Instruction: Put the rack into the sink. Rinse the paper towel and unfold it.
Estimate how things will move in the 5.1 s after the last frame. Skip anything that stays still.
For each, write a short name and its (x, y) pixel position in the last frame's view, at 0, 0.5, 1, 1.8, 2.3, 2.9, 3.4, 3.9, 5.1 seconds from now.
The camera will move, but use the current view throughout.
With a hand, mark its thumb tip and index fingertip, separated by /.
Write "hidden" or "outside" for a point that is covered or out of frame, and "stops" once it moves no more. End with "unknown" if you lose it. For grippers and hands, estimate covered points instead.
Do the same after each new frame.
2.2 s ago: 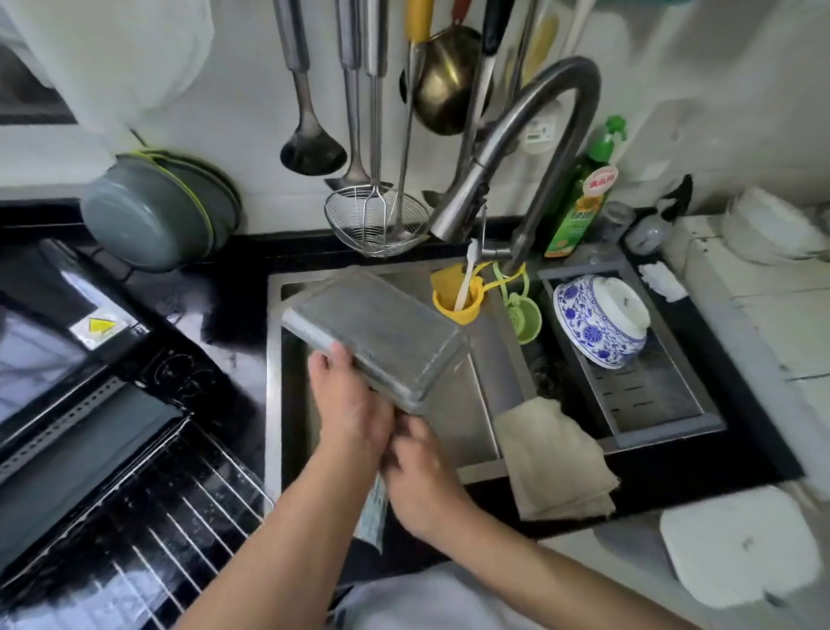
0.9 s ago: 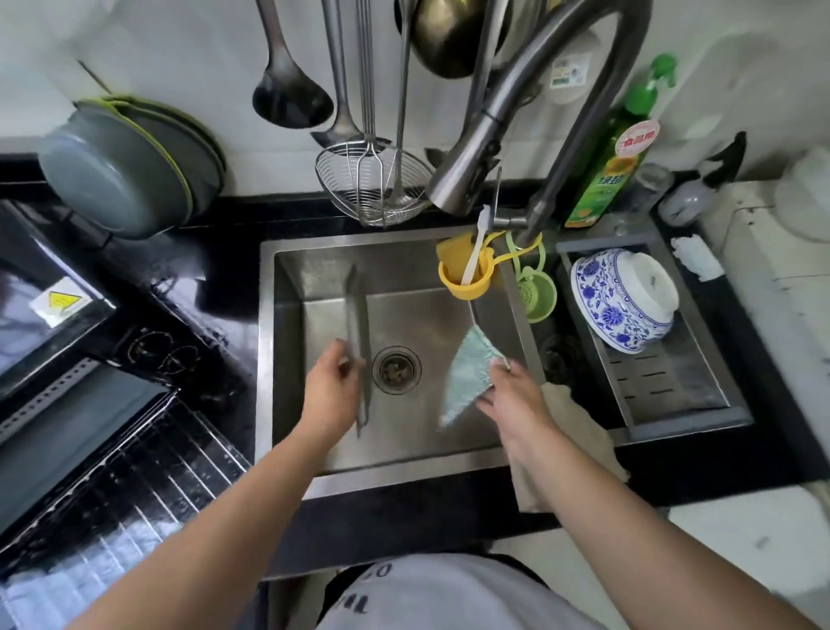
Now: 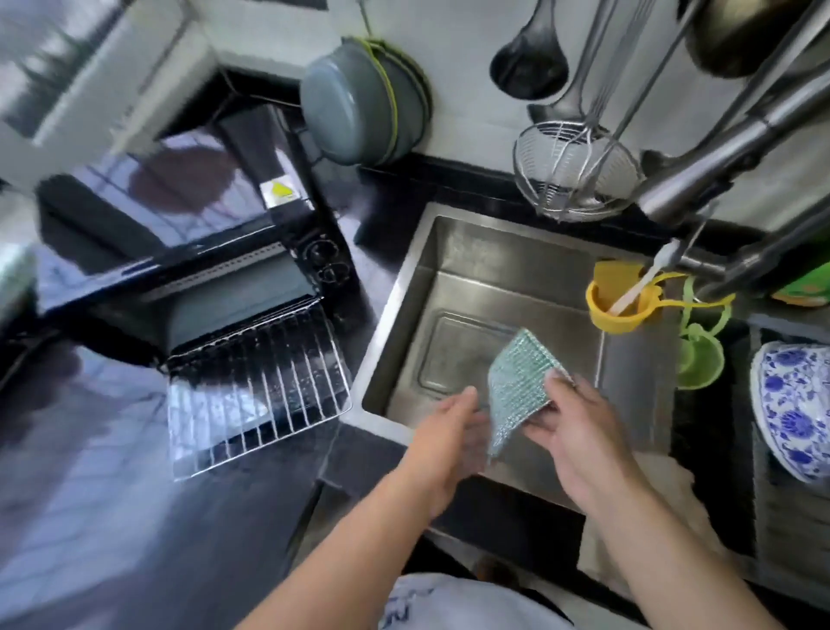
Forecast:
green striped sponge: (521, 386) (166, 545) (144, 441) (120, 448) stops
wire oven rack: (257, 387) (257, 387) (257, 387) (393, 383) (530, 379) (475, 359) (488, 371) stops
white paper towel: outside outside outside outside outside outside outside outside (512, 382)
left hand: (475, 391)/(493, 407) (81, 619)/(78, 600) (80, 505)/(81, 501) (294, 458)/(308, 452) (465, 415)/(461, 398) (414, 384)/(419, 376) (589, 391)/(596, 389) (813, 437)/(822, 434) (488, 397)/(504, 374)
right hand: (548, 375)/(529, 365) (320, 493)/(308, 489) (325, 429)/(331, 428) (487, 432)/(476, 429) (600, 435)/(597, 424) (511, 420)/(515, 418) (705, 405)/(698, 387) outside (554, 403)/(544, 380)

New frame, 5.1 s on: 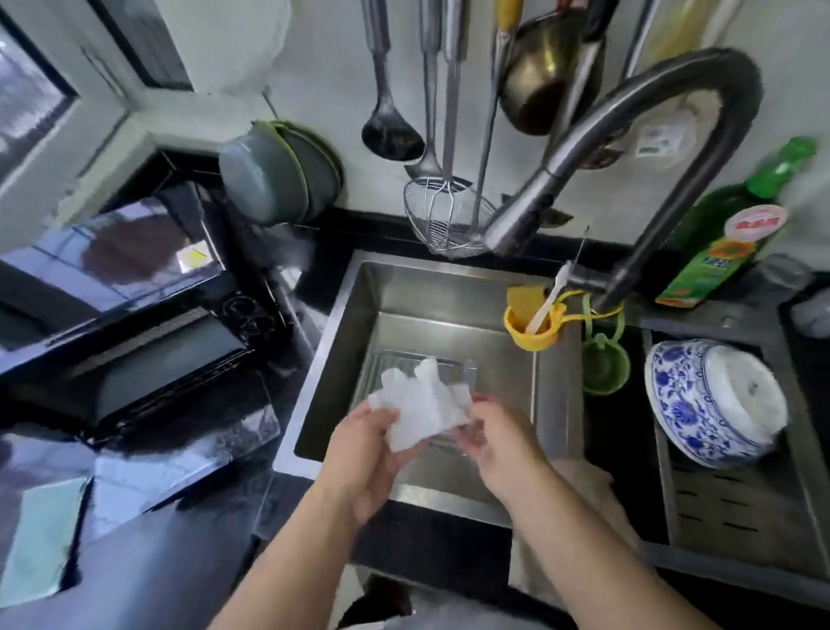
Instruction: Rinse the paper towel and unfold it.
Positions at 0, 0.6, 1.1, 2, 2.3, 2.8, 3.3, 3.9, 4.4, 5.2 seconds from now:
white paper towel: (420, 404) (411, 345) (442, 340) (387, 366) (410, 345) (448, 338) (438, 342) (444, 339) (453, 341) (415, 354)
left hand: (397, 420)/(413, 398) (401, 347)/(413, 339) (443, 344)/(447, 339) (390, 364)/(393, 351) (400, 329)/(419, 340) (440, 353)/(450, 334) (430, 310)/(451, 335) (436, 338)/(441, 329) (450, 356)/(462, 336) (423, 362)/(428, 350)
right hand: (464, 420)/(455, 400) (542, 293)/(569, 255) (513, 353)/(521, 323) (424, 317)/(419, 316) (444, 340)/(436, 330) (458, 344)/(462, 325) (453, 354)/(444, 333) (468, 365)/(462, 344) (520, 346)/(513, 327) (520, 332)/(525, 314)

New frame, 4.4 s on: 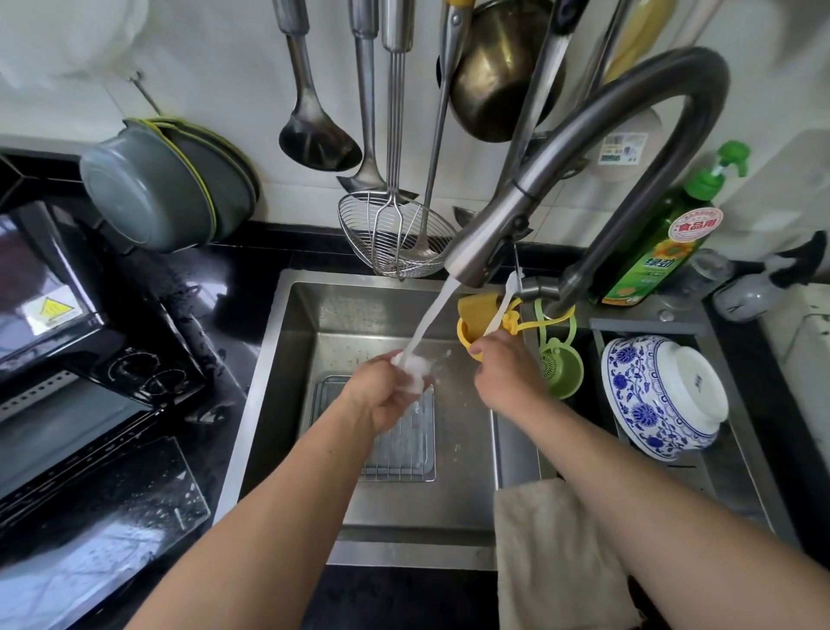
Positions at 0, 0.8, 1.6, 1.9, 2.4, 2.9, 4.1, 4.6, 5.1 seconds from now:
white paper towel: (412, 372) (371, 394) hidden hidden (384, 452) (333, 621) outside outside outside
left hand: (410, 387)/(420, 363) (380, 399)/(385, 385) (362, 369)/(357, 412) (397, 345)/(396, 365) (384, 440)/(379, 435) outside/(336, 600) outside outside outside
right hand: (484, 367)/(473, 346) (482, 352)/(484, 330) (441, 432)/(436, 410) (455, 449)/(445, 430) (451, 500)/(439, 489) (347, 586)/(326, 608) outside outside outside

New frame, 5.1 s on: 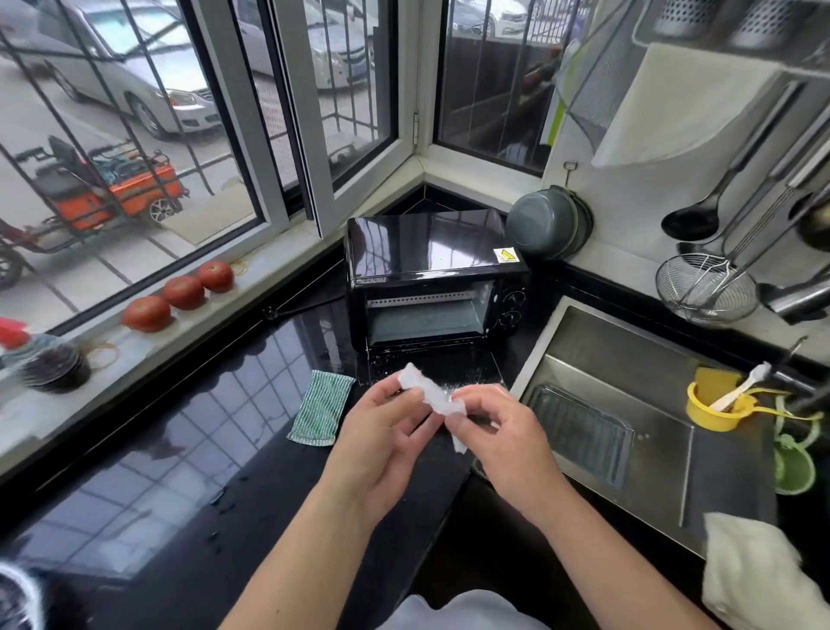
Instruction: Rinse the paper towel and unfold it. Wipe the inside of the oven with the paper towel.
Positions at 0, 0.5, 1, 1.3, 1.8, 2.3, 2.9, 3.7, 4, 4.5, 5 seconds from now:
white paper towel: (433, 396) (441, 391) (432, 412) (452, 422) (459, 426) (453, 463) (397, 441) (441, 497) (458, 425) (540, 359) (572, 342)
left hand: (425, 395)/(424, 378) (443, 402)/(453, 404) (443, 407)/(463, 403) (415, 408)/(429, 408) (364, 366)/(376, 384) (404, 430)/(434, 436) (364, 431)/(399, 385) (382, 497)/(400, 481) (437, 404)/(450, 412) (428, 357)/(409, 345) (371, 288)/(391, 248)
right hand: (446, 413)/(443, 410) (456, 424)/(440, 417) (443, 407)/(447, 403) (492, 407)/(481, 403) (558, 365)/(537, 364) (530, 416)/(515, 410) (481, 412)/(422, 448) (485, 461)/(473, 460) (469, 395)/(453, 387) (549, 366)/(536, 344) (568, 353)/(565, 334)

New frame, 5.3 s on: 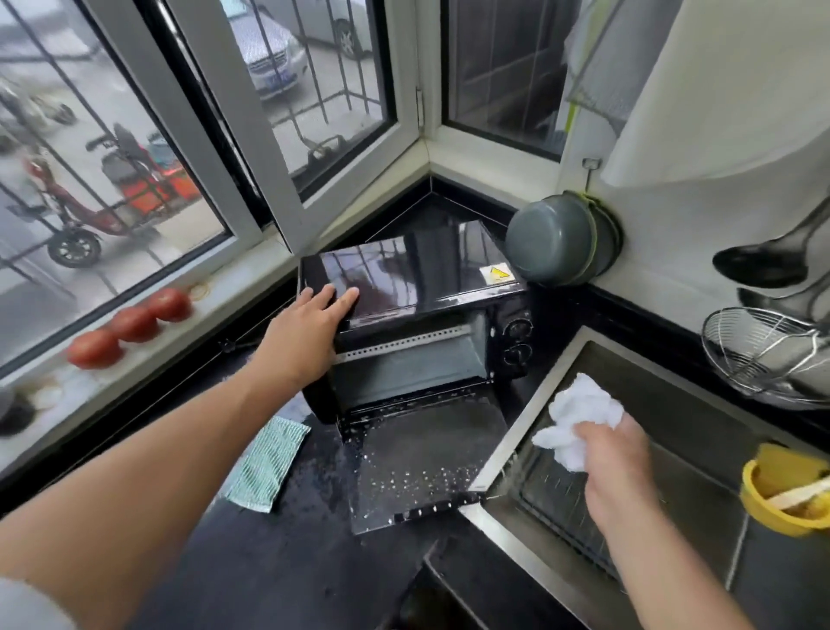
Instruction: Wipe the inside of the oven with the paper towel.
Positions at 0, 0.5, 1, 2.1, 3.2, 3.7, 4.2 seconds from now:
white paper towel: (577, 420) (528, 371) (518, 345) (364, 426) (362, 425) (353, 434) (410, 382)
black toaster oven: (415, 325) (421, 356) (421, 362) (429, 358) (425, 353) stops
left hand: (327, 344)/(351, 285) (316, 334)/(360, 303) (328, 351)/(320, 325) (328, 350)/(317, 324) (322, 344)/(316, 320) (318, 335)/(315, 318) (315, 331)/(312, 316)
right hand: (567, 436)/(563, 418) (546, 386)/(534, 377) (538, 360)/(524, 351) (356, 456)/(362, 462) (401, 421)/(380, 426) (390, 428)/(366, 439) (413, 355)/(402, 358)

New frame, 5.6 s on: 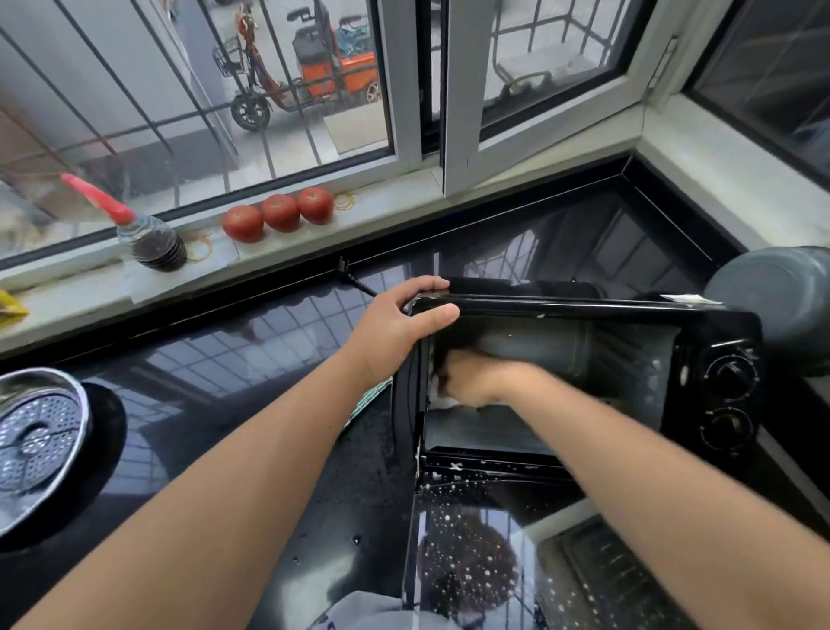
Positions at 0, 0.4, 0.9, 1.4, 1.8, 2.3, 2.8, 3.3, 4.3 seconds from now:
white paper towel: (441, 391) (525, 388) (526, 391) (464, 394) (511, 392) (571, 408) (595, 404) (606, 401) (580, 442)
black toaster oven: (571, 379) (568, 381) (565, 376) (558, 383) (555, 380) (550, 387) (548, 388) (544, 388) (536, 387)
right hand: (451, 389)/(457, 398) (521, 384)/(537, 384) (551, 398)/(541, 391) (492, 415)/(473, 373) (542, 425)/(519, 378) (538, 442)/(532, 427) (575, 452)/(575, 434) (584, 443)/(579, 427) (616, 485)/(603, 492)

